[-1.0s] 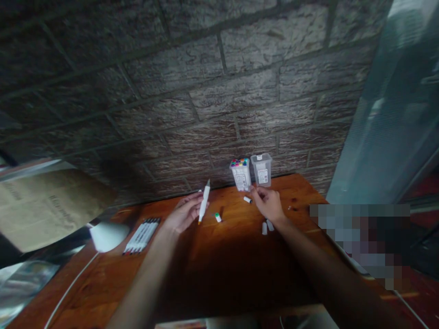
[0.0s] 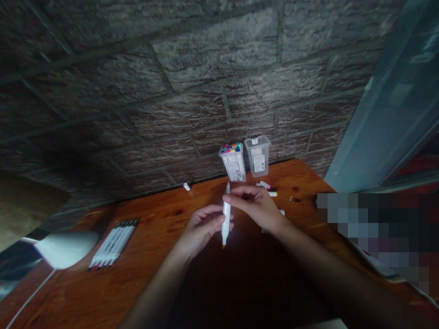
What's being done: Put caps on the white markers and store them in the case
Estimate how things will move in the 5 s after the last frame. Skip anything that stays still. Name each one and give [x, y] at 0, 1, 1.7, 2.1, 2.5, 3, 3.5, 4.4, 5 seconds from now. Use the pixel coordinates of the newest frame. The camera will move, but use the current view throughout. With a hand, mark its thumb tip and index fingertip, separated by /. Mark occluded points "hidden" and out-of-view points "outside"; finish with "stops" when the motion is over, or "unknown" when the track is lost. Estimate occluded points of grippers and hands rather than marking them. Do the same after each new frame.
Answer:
white marker with yellow tip: [226, 217] [223, 214] [227, 218] [228, 225] [229, 230] [207, 206] [214, 196] [239, 179] [227, 193]
white cap with yellow end: hidden [266, 194] [247, 182] [249, 186] [244, 200] [235, 200] [233, 197] hidden hidden
left hand: [226, 218]/[226, 209] [224, 213]/[225, 203] [228, 214]/[224, 206] [230, 219]/[226, 212] [231, 221]/[230, 214] [216, 208]/[220, 196] [219, 204]/[222, 206] [205, 199]/[211, 201] [211, 202]/[216, 204]
right hand: [225, 199]/[225, 199] [271, 196]/[270, 195] [252, 184]/[247, 185] [250, 176]/[243, 183] [242, 190]/[241, 200] [234, 192]/[240, 207] [233, 192]/[239, 204] [244, 178]/[236, 187] [233, 190]/[234, 205]

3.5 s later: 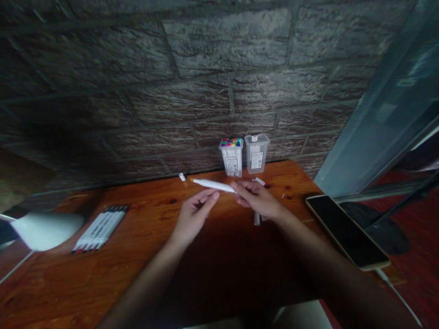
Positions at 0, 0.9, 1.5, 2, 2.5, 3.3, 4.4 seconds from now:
white marker with yellow tip: [215, 186] [241, 172] [228, 184] [218, 188] [210, 206] [226, 202] [230, 201]
white cap with yellow end: [232, 190] hidden hidden hidden [219, 226] [217, 219] [216, 211]
white cap with yellow end: [251, 185] [251, 185] [251, 185] [251, 185] [251, 185] [250, 187] [242, 192]
left hand: [218, 195]/[219, 198] [204, 190]/[209, 192] [210, 193]/[213, 196] [213, 192]/[214, 192] [205, 187]/[211, 187] [227, 202]/[234, 203] [230, 208]/[231, 204]
right hand: [233, 185]/[236, 197] [244, 173]/[235, 181] [232, 183]/[232, 198] [226, 193]/[227, 190] [254, 183]/[253, 183] [251, 189]/[254, 192] [245, 189]/[239, 185]

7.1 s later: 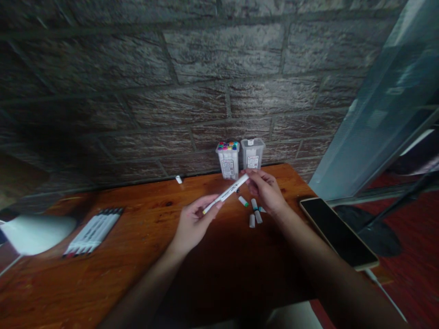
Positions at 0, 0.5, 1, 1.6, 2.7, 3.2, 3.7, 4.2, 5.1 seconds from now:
white marker with yellow tip: [226, 194] [214, 196] [237, 172] [228, 131] hidden hidden hidden hidden hidden
white marker with green tip: [106, 230] [106, 230] [106, 230] [106, 230] [106, 230] [135, 217] [165, 203] [195, 189] [200, 196]
white cap with yellow end: [207, 209] [194, 197] [240, 144] [230, 120] hidden hidden hidden hidden hidden
white cap with yellow end: [244, 179] [232, 196] [233, 196] hidden hidden hidden hidden hidden hidden
left hand: [222, 206]/[221, 197] [207, 195]/[208, 198] [192, 192]/[186, 181] [182, 189]/[177, 178] [179, 189]/[179, 186] unknown
right hand: [248, 171]/[243, 174] [231, 192]/[233, 197] [234, 176]/[234, 178] [227, 138]/[228, 137] [239, 175]/[239, 189] [238, 175]/[240, 188] [238, 175]/[238, 188] [228, 182]/[228, 192] [210, 203]/[208, 202]

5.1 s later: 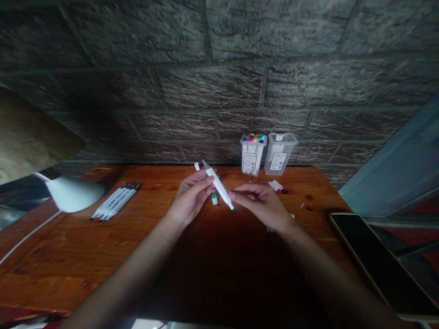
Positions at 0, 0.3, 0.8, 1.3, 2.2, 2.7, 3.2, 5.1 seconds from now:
white marker with green tip: [219, 186] [221, 189] [272, 163] [277, 169] [252, 184] [252, 190] [236, 212] [266, 182]
white cap with green end: [214, 198] [214, 198] [214, 198] [224, 192] [229, 191] [231, 194] [211, 220] [224, 207]
left hand: [215, 179]/[216, 174] [219, 184]/[219, 178] [222, 194]/[222, 183] [227, 197]/[227, 190] [234, 199]/[234, 191] [236, 198]/[237, 193] [199, 172]/[224, 180] [231, 211]/[232, 212]
right hand: [231, 196]/[228, 195] [229, 201]/[225, 196] [269, 172]/[268, 172] [273, 166]/[269, 177] [245, 188]/[240, 185] [253, 176]/[248, 194] [231, 197]/[228, 209] [252, 175]/[247, 175]

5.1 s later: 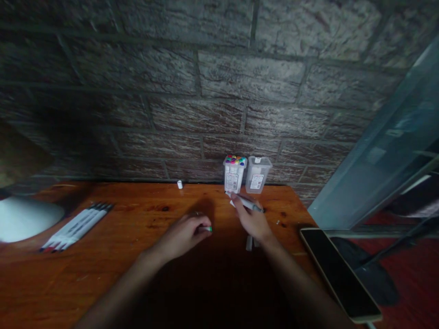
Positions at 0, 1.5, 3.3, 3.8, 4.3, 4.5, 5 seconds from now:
white marker with green tip: [246, 203] [232, 212] [218, 240] [218, 247] [234, 214] [215, 197] [213, 196]
white cap with green end: [206, 228] [209, 211] [188, 246] [190, 249] [213, 219] [199, 208] [198, 209]
left hand: [213, 232]/[214, 233] [207, 209]/[203, 215] [184, 196]/[204, 209] [178, 196]/[199, 214] [219, 225]/[220, 216] [209, 213]/[208, 205] [208, 212]/[210, 200]
right hand: [234, 196]/[229, 196] [220, 213]/[223, 221] [208, 230]/[209, 248] [204, 234]/[204, 250] [226, 205]/[225, 220] [226, 218]/[231, 215] [242, 203]/[240, 200]

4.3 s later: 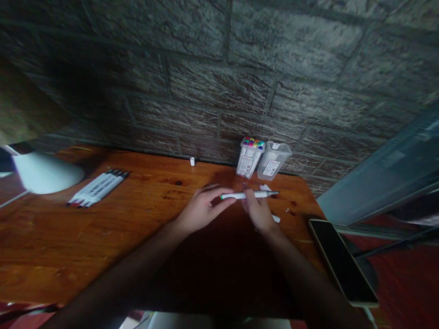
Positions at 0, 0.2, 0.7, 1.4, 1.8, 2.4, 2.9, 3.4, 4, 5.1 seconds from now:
white marker with green tip: [248, 195] [231, 175] [228, 175] [234, 184] [239, 202] [242, 217] [242, 200] [258, 165] [231, 174] [233, 180]
white cap with green end: [227, 196] [215, 184] [212, 185] [215, 189] [219, 205] [224, 218] [225, 205] [248, 151] [213, 163] [210, 174]
white cap with green end: hidden hidden hidden [260, 178] [262, 198] [262, 217] [262, 196] [270, 179] hidden [260, 187]
left hand: [234, 202]/[235, 194] [224, 190]/[224, 182] [222, 190]/[225, 178] [224, 192]/[227, 183] [231, 208]/[228, 209] [239, 222]/[234, 223] [239, 208]/[239, 207] [220, 186]/[218, 182] [210, 172]/[211, 173] [207, 173]/[207, 168]
right hand: [241, 185]/[237, 199] [240, 198]/[243, 195] [256, 185]/[253, 183] [264, 178]/[261, 172] [261, 175]/[256, 191] [264, 173]/[257, 195] [262, 174]/[257, 190] [273, 175]/[269, 182] [252, 187]/[249, 181] [251, 189]/[251, 182]

